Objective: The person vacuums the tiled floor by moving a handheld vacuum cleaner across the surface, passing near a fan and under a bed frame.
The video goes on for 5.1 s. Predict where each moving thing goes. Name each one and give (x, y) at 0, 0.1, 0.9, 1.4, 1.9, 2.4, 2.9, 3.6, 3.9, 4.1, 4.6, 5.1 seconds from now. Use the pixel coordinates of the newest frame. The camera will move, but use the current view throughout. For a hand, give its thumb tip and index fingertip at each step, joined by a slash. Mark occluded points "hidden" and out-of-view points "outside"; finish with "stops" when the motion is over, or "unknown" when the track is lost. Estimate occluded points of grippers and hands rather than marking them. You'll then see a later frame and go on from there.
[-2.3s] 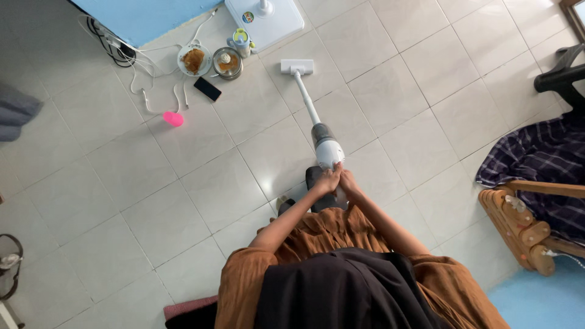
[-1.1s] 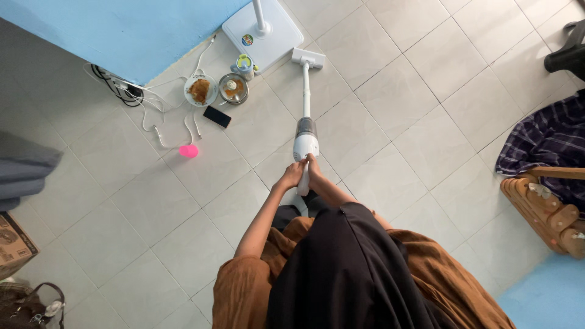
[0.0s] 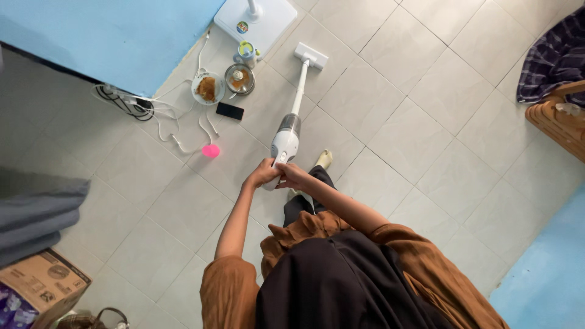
white stick vacuum cleaner: (291, 123) (301, 113) (373, 54) (337, 77) (308, 106) (354, 92) (406, 80) (370, 104) (335, 111) (330, 112) (374, 107) (437, 95)
left hand: (284, 169)/(283, 168) (293, 158)/(292, 157) (360, 89)/(356, 89) (317, 114)/(316, 111) (274, 132)/(276, 131) (326, 117)/(326, 119) (382, 100)/(380, 103) (333, 117)/(332, 118) (294, 122)/(297, 122) (290, 122)/(291, 121) (337, 121)/(337, 123) (404, 108)/(401, 110)
right hand: (277, 163)/(273, 168) (287, 151)/(282, 156) (361, 84)/(353, 92) (318, 99)/(308, 109) (277, 122)/(268, 131) (330, 108)/(319, 114) (388, 89)/(374, 96) (344, 107)/(330, 109) (305, 114)/(293, 114) (300, 115)/(290, 115) (347, 113)/(333, 114) (416, 100)/(398, 102)

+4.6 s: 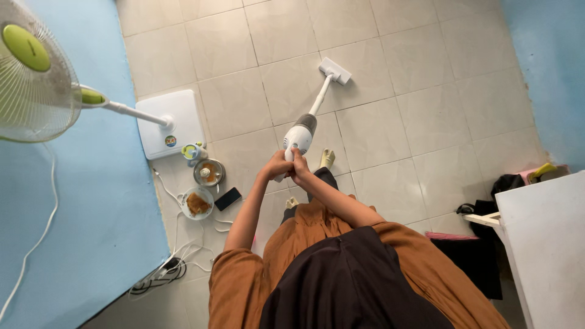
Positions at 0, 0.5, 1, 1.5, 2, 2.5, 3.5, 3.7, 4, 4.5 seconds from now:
white stick vacuum cleaner: (307, 122) (340, 57) (339, 38) (304, 104) (293, 134) (325, 101) (413, 63) (426, 66) (421, 61) (379, 63)
left hand: (294, 165)/(295, 165) (329, 95)/(328, 98) (328, 79)/(327, 82) (284, 145)/(285, 142) (267, 177)/(267, 174) (293, 135)/(294, 132) (374, 77)/(372, 74) (388, 83)/(386, 80) (379, 75)/(378, 73) (341, 75)/(340, 74)
right hand: (294, 146)/(285, 155) (329, 78)/(319, 91) (329, 56)/(317, 68) (285, 128)/(274, 138) (271, 158)/(259, 164) (299, 121)/(287, 125) (388, 74)/(375, 76) (405, 77)/(391, 77) (396, 72)/(382, 73) (347, 77)/(334, 76)

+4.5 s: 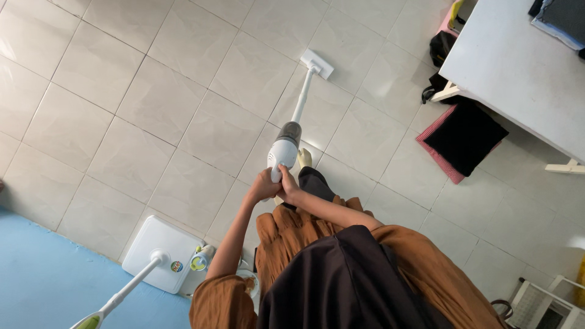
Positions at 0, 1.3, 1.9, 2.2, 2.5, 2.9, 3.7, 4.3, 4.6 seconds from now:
white stick vacuum cleaner: (291, 132) (342, 58) (307, 94) (290, 113) (287, 114) (291, 99) (306, 38) (300, 65) (301, 93)
left hand: (282, 182)/(277, 177) (339, 101)/(331, 100) (306, 140)/(298, 137) (294, 161)/(287, 158) (293, 164)/(286, 159) (296, 145)/(289, 142) (308, 85)/(300, 82) (290, 115)/(287, 112) (284, 141)/(283, 136)
right hand: (282, 164)/(270, 171) (338, 82)/(326, 90) (301, 123)/(291, 131) (289, 147)/(278, 155) (287, 148)/(278, 157) (290, 131)/(280, 139) (304, 64)/(295, 75) (289, 94)/(279, 103) (286, 119)/(275, 128)

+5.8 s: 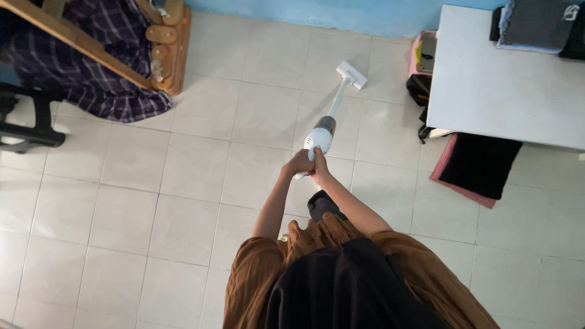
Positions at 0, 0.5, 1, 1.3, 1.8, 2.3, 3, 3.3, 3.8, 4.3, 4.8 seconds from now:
white stick vacuum cleaner: (326, 125) (344, 98) (336, 134) (325, 153) (344, 138) (377, 97) (352, 139) (340, 164) (336, 160) (340, 141) (352, 172)
left hand: (311, 167)/(310, 162) (329, 140)/(326, 133) (319, 179)/(315, 171) (314, 205)/(310, 196) (334, 185)/(330, 175) (379, 137)/(370, 133) (353, 186)/(345, 180) (345, 213)/(338, 208) (338, 208)/(335, 204) (348, 184)/(344, 182) (359, 217)/(356, 216)
right hand: (317, 144)/(307, 152) (337, 117)/(329, 123) (325, 156)/(314, 160) (317, 182)/(307, 185) (339, 163)/(330, 165) (380, 117)/(368, 122) (351, 167)/(340, 173) (341, 195)/(332, 204) (335, 190)/(327, 196) (342, 165)/(334, 175) (349, 198)/(343, 210)

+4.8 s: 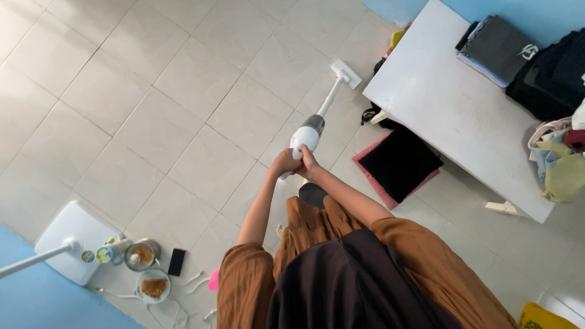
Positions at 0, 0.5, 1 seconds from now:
white stick vacuum cleaner: (314, 123) (310, 193) (328, 185)
left hand: (298, 163)/(296, 163) (300, 237)/(297, 235) (331, 224)/(331, 226)
right hand: (299, 145)/(288, 153) (294, 216)/(286, 229) (318, 207)/(318, 218)

